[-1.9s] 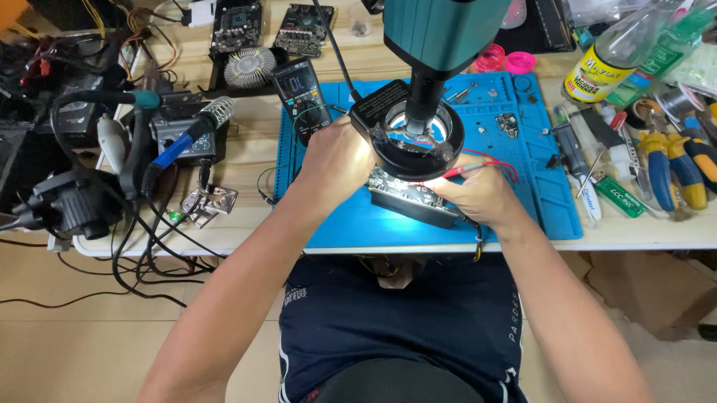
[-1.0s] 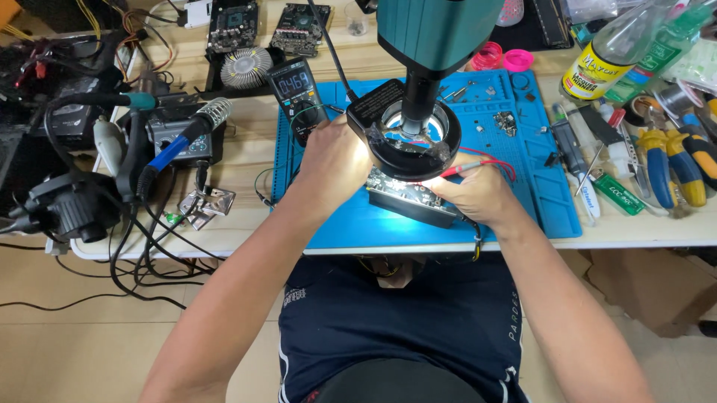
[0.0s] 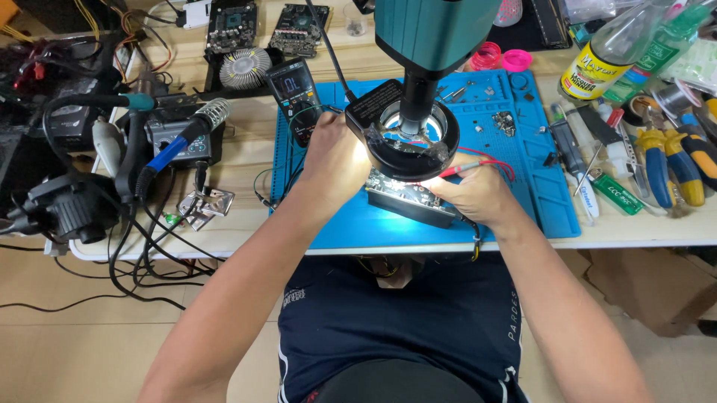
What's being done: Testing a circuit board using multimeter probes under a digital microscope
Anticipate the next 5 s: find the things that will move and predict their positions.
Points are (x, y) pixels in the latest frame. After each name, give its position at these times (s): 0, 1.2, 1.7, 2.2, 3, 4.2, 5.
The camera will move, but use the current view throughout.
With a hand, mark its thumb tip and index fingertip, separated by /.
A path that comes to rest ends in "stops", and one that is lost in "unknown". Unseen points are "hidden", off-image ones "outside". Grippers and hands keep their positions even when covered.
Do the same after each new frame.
left hand: (355, 142)/(366, 141) (377, 144)/(374, 142) (372, 142)/(380, 132) (367, 149)/(380, 134) (300, 165)/(299, 169) (328, 166)/(333, 158) (335, 169)/(342, 169)

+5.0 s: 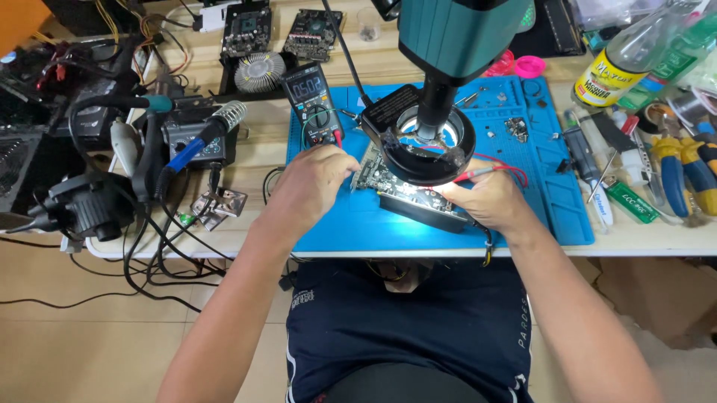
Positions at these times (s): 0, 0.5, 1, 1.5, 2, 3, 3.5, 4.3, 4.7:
black multimeter probe: hidden hidden hidden (326, 189) (333, 197) (314, 202) (346, 229) (332, 192) (340, 157)
left hand: (348, 171)/(355, 172) (345, 171)/(352, 172) (346, 170)/(353, 172) (325, 193)/(322, 193) (324, 202)/(318, 206) (319, 202)/(326, 195) (342, 220)/(356, 193) (354, 181)/(363, 165) (370, 161)/(369, 152)

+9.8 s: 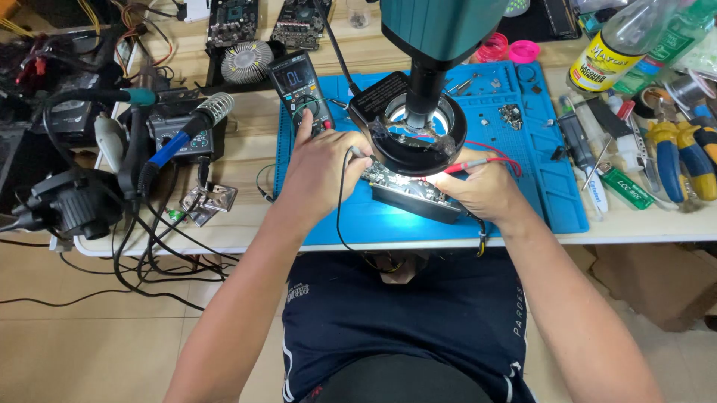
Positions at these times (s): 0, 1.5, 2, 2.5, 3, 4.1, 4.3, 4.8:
red multimeter probe: (466, 165) (479, 176) (479, 178) (485, 174) (492, 171) stops
black multimeter probe: (356, 152) (375, 193) (445, 180) (421, 199) (385, 210) (395, 184) stops
left hand: (368, 161)/(363, 155) (365, 195)/(359, 196) (429, 179)/(426, 183) (427, 197)/(419, 181) (390, 203)/(403, 188) (407, 183)/(410, 184) (413, 189)/(408, 193) (422, 182)/(421, 188)
right hand: (421, 177)/(415, 161) (437, 174)/(436, 175) (430, 183)/(435, 178) (440, 175)/(441, 180) (447, 170)/(445, 176) (443, 171)/(446, 176) stops

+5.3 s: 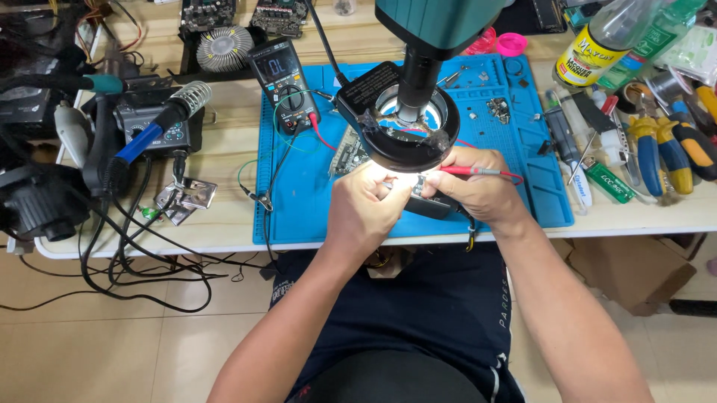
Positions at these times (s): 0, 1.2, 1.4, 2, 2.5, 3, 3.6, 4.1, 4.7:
red multimeter probe: (476, 171) (458, 163) (454, 166) (459, 168) stops
black multimeter probe: (387, 185) (330, 167) (333, 165) (338, 161) (341, 157) (335, 154) hidden hidden hidden
left hand: (401, 177)/(398, 191) (345, 159)/(344, 167) (346, 155)/(345, 165) (349, 151)/(340, 168) (351, 150)/(343, 163) (347, 148)/(343, 156) (349, 137)/(346, 149) (346, 122)/(347, 93) (350, 129)/(353, 105)
right hand: (423, 176)/(429, 179) (414, 174)/(413, 164) (413, 176)/(412, 168) (421, 179)/(423, 173) stops

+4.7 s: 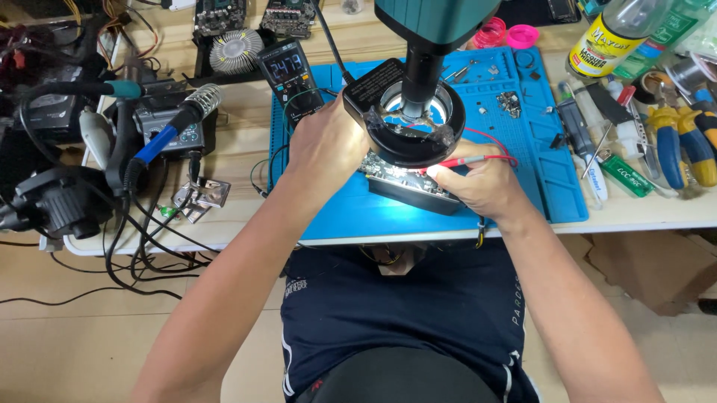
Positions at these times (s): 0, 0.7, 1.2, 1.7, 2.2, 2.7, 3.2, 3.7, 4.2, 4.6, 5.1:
left hand: (355, 125)/(358, 101) (360, 130)/(363, 127) (366, 131)/(365, 124) (356, 125)/(356, 126) (350, 131)/(348, 131) (356, 132)/(352, 128) (351, 139)/(343, 146) (354, 155)/(348, 150) (359, 160)/(346, 166) (372, 160)/(345, 172) (384, 161)/(356, 166)

